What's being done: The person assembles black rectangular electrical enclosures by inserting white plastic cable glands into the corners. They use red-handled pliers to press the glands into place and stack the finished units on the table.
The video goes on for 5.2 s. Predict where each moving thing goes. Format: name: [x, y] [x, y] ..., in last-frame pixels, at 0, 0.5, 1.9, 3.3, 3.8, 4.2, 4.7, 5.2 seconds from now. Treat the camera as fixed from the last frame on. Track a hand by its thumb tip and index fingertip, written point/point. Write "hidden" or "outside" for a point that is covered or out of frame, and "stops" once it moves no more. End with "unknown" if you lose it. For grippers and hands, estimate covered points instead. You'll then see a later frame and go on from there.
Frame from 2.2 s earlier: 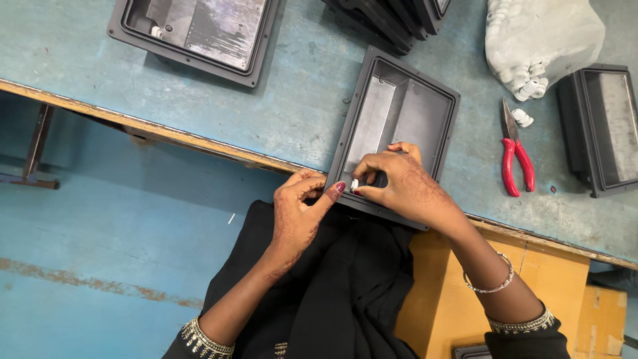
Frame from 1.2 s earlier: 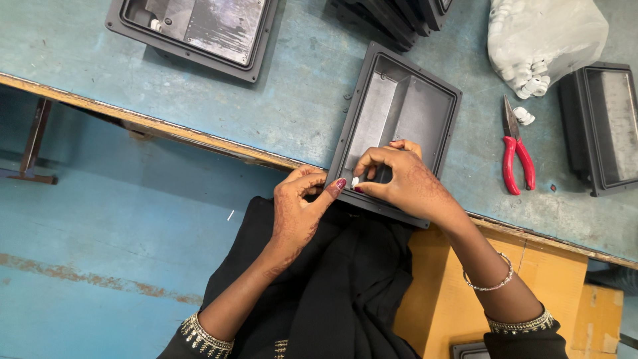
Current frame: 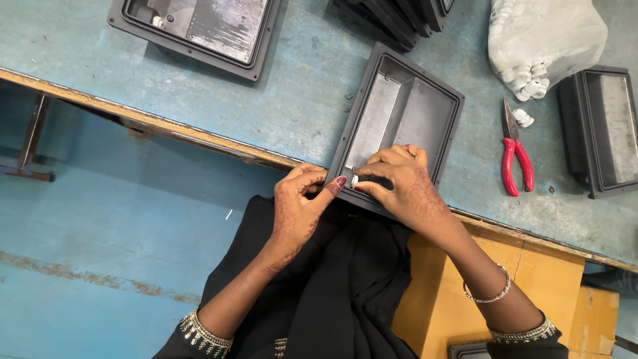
black rectangular enclosure: [395, 135] [395, 135] [393, 134] [397, 138] [408, 155] [410, 141] [410, 165] [422, 150]
left hand: [342, 180]/[337, 178] [342, 181]/[338, 178] [341, 181]/[336, 177] [345, 182]/[333, 185] [356, 190]/[345, 186] [351, 184]/[335, 171] [356, 190]/[344, 183] [351, 183]/[339, 180]
right hand: [359, 190]/[360, 176] [359, 189]/[357, 177] [358, 184]/[360, 176] [341, 217]/[360, 168] [353, 220]/[371, 178] [355, 192]/[370, 154] [358, 214]/[371, 179] [348, 232]/[376, 182]

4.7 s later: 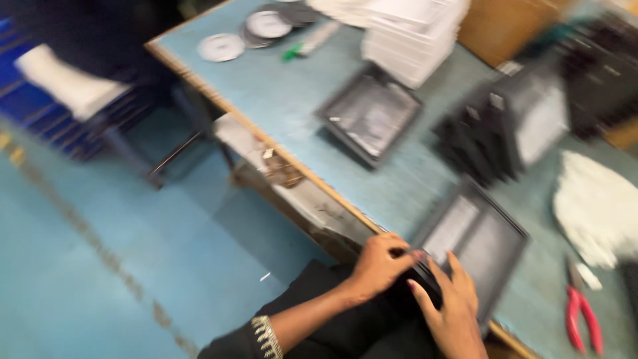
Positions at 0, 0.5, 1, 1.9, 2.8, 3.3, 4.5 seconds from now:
black rectangular enclosure: [469, 254] [480, 244] [479, 245] [481, 244] [482, 242] [460, 239] [448, 238]
left hand: [421, 255]/[410, 253] [418, 251]/[407, 250] [418, 252]/[407, 251] [419, 252]/[408, 253] [420, 252]/[409, 252] [410, 243]/[397, 235] [399, 244]/[393, 242]
right hand: [414, 289]/[431, 262] [407, 288]/[438, 256] [408, 282]/[438, 248] [415, 290]/[440, 261] [416, 288]/[440, 256] [403, 265]/[430, 240] [390, 272]/[418, 249]

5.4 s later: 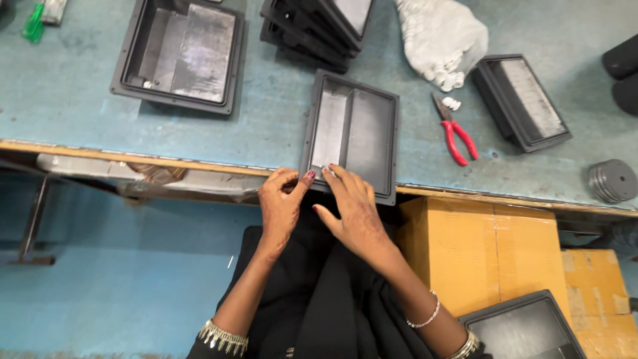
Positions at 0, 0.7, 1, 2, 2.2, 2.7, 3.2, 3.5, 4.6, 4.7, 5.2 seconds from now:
right hand: [318, 207]/[326, 169] [321, 203]/[324, 173] [320, 201]/[323, 168] [325, 202]/[327, 170] [323, 203]/[325, 174] [323, 203]/[325, 166] [319, 200]/[321, 168] [322, 204]/[323, 174] [318, 202]/[319, 175] [317, 201]/[318, 172] [441, 151]/[474, 129]

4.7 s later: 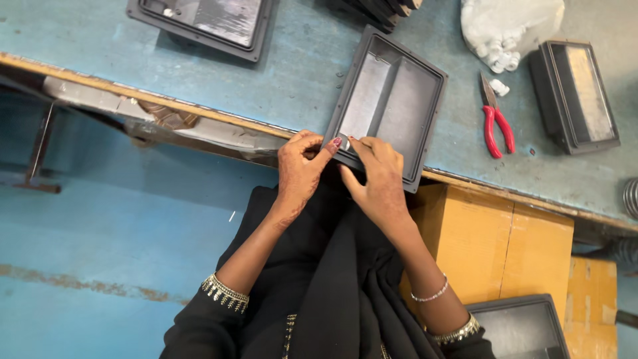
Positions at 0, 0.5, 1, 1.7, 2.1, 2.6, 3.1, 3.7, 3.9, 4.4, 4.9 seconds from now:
red-handled pliers: [491, 114] [491, 114] [522, 122] [406, 130] [400, 107] [387, 115] [388, 114] [386, 118] [385, 121] [377, 111] [376, 103]
left hand: [337, 141]/[324, 151] [338, 141]/[328, 145] [337, 144]/[324, 151] [394, 161]/[406, 127] [389, 132]/[399, 116] [376, 137]/[393, 122] [374, 138]/[392, 125] [342, 121]/[324, 107] [345, 135]/[331, 136] [342, 136]/[332, 139] [340, 136]/[330, 139]
right hand: [342, 170]/[350, 138] [484, 135]/[531, 117] [535, 129]/[566, 126] [418, 149]/[473, 89] [423, 103]/[423, 80] [425, 81]/[420, 69] [422, 88]/[418, 68] [378, 145]/[423, 62] [376, 145]/[422, 71] [383, 94]/[395, 42] [403, 56]/[393, 42]

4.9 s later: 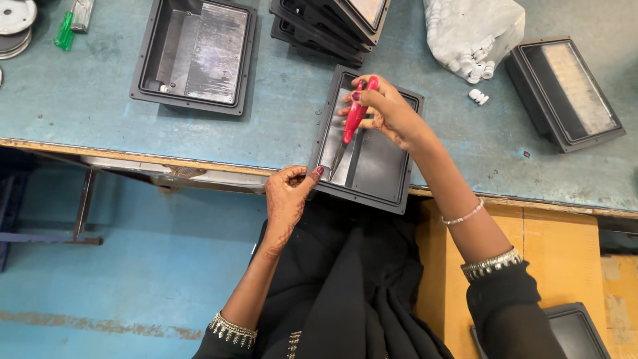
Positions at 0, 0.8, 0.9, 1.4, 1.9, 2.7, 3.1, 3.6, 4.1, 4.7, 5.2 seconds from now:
red-handled pliers: [348, 136] [346, 141] [346, 137] [346, 154] [353, 170] [350, 167] [348, 169] [347, 170] [346, 165] [346, 155] [349, 151]
left hand: [319, 170]/[313, 173] [319, 170]/[313, 174] [319, 170]/[313, 174] [319, 170]/[313, 173] [320, 172]/[310, 170] [346, 189]/[350, 170] [347, 191]/[351, 177] [346, 190]/[352, 173] [320, 173]/[314, 172] stops
right hand: [360, 94]/[354, 82] [351, 112]/[351, 79] [355, 101]/[351, 82] [349, 156]/[359, 98] [368, 141]/[362, 136] [352, 130]/[349, 127] [347, 131]/[342, 118] [337, 191]/[360, 112] [344, 173]/[362, 117] [343, 156]/[354, 98] [347, 128]/[365, 84]

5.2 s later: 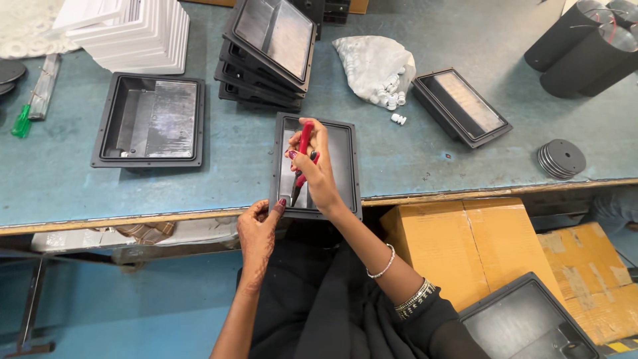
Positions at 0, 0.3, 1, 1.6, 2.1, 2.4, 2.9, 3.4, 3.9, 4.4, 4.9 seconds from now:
right hand: [293, 156]/[301, 120] [301, 160]/[309, 128] [285, 125]/[288, 120] [312, 151]/[317, 119] [300, 183]/[312, 137] [307, 145]/[308, 120] [297, 120]/[293, 113] [308, 131]/[307, 116] [296, 178]/[307, 138] [298, 180]/[306, 140] [296, 156]/[299, 125]

